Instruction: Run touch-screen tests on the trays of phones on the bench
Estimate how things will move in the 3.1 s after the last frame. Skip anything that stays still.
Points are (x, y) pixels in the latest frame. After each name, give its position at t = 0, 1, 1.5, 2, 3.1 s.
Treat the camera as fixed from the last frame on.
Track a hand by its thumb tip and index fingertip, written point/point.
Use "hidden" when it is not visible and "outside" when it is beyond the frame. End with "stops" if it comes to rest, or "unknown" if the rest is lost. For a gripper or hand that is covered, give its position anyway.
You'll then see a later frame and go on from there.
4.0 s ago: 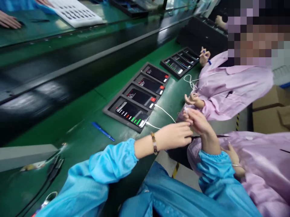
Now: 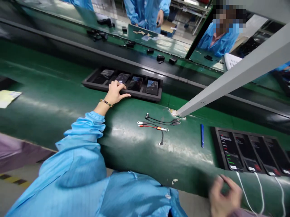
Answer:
black foam tray of four phones: (123, 83) (102, 115) (116, 132) (125, 127) (125, 127)
bunch of red and black short cables: (159, 127) (180, 129) (185, 129) hidden (184, 130)
left hand: (131, 95)/(125, 89) (106, 134)/(100, 129) (117, 153)/(112, 148) (92, 132)/(91, 130) (111, 138)/(113, 132)
right hand: (202, 164)/(204, 160) (177, 129)/(181, 131) (182, 129)/(187, 132) unknown

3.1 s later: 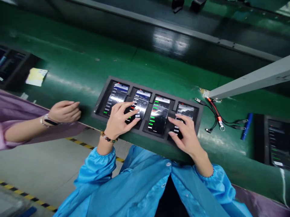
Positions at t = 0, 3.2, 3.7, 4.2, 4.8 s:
white cable: outside outside (286, 180) outside outside
right hand: (171, 131)/(169, 121) outside (276, 169)/(263, 164) outside outside

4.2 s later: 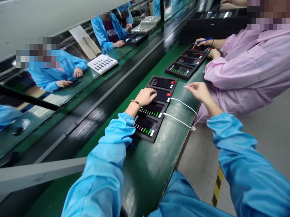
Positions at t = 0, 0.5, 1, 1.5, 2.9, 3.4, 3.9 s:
white cable: (187, 87) (176, 86) (176, 86) (176, 86) hidden hidden hidden
left hand: (156, 94)/(156, 94) (158, 79)/(155, 81) (157, 76)/(154, 82) (159, 74)/(156, 82) outside outside unknown
right hand: (185, 86)/(187, 89) (175, 86)/(176, 87) (174, 86)/(175, 87) (175, 84)/(177, 84) (115, 216)/(116, 192) (109, 214)/(111, 192) (142, 206)/(144, 187)

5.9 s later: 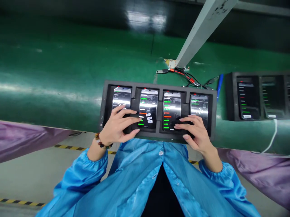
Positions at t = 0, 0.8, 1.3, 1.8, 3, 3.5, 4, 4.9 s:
black foam tray of four phones: (159, 112) (159, 112) (159, 112) (159, 112) (159, 112) (161, 112) (160, 91) (164, 85)
left hand: (136, 126)/(141, 119) (130, 115)/(134, 107) (114, 112)/(113, 102) (116, 112)/(114, 103) (105, 111)/(113, 109) (111, 107)/(106, 93) (106, 92)/(95, 75) (116, 84)/(114, 78)
right hand: (184, 133)/(176, 125) (190, 125)/(184, 113) (220, 129)/(202, 122) (163, 129)/(157, 118) (219, 121)/(213, 110) (219, 118)/(222, 104) (241, 108)/(238, 94) (224, 100)/(220, 88)

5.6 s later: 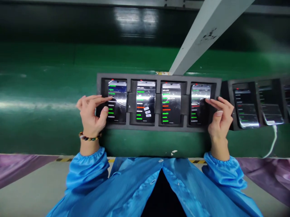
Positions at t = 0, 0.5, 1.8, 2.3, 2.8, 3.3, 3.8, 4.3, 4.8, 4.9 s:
left hand: (108, 108)/(109, 100) (131, 119)/(135, 112) (120, 111)/(123, 105) (116, 111)/(118, 103) (110, 109)/(115, 104) (102, 106)/(108, 96) (104, 107)/(100, 92) (110, 111)/(103, 94) (105, 106)/(100, 93) (104, 104)/(100, 92)
right hand: (219, 112)/(210, 100) (209, 117)/(203, 106) (180, 118)/(174, 108) (181, 111)/(177, 99) (177, 113)/(172, 103) (154, 116)/(148, 106) (158, 116)/(151, 109) (147, 122)/(138, 116) (213, 116)/(206, 110) (212, 117)/(206, 111)

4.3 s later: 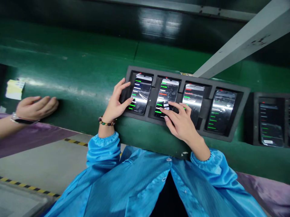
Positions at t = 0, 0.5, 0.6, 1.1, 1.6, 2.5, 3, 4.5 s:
left hand: (134, 100)/(130, 84) (130, 95)/(127, 83) (129, 93)/(127, 82) (129, 92)/(128, 83) (136, 89)/(139, 78) (129, 117)/(132, 110) (129, 116)/(132, 108) (130, 110)/(133, 101)
right hand: (166, 117)/(158, 110) (235, 124)/(227, 116) (234, 124)/(227, 118) (233, 121)/(231, 110) (165, 92)/(160, 83) (161, 124)/(153, 117) (160, 126)/(153, 118) (168, 114)/(167, 103)

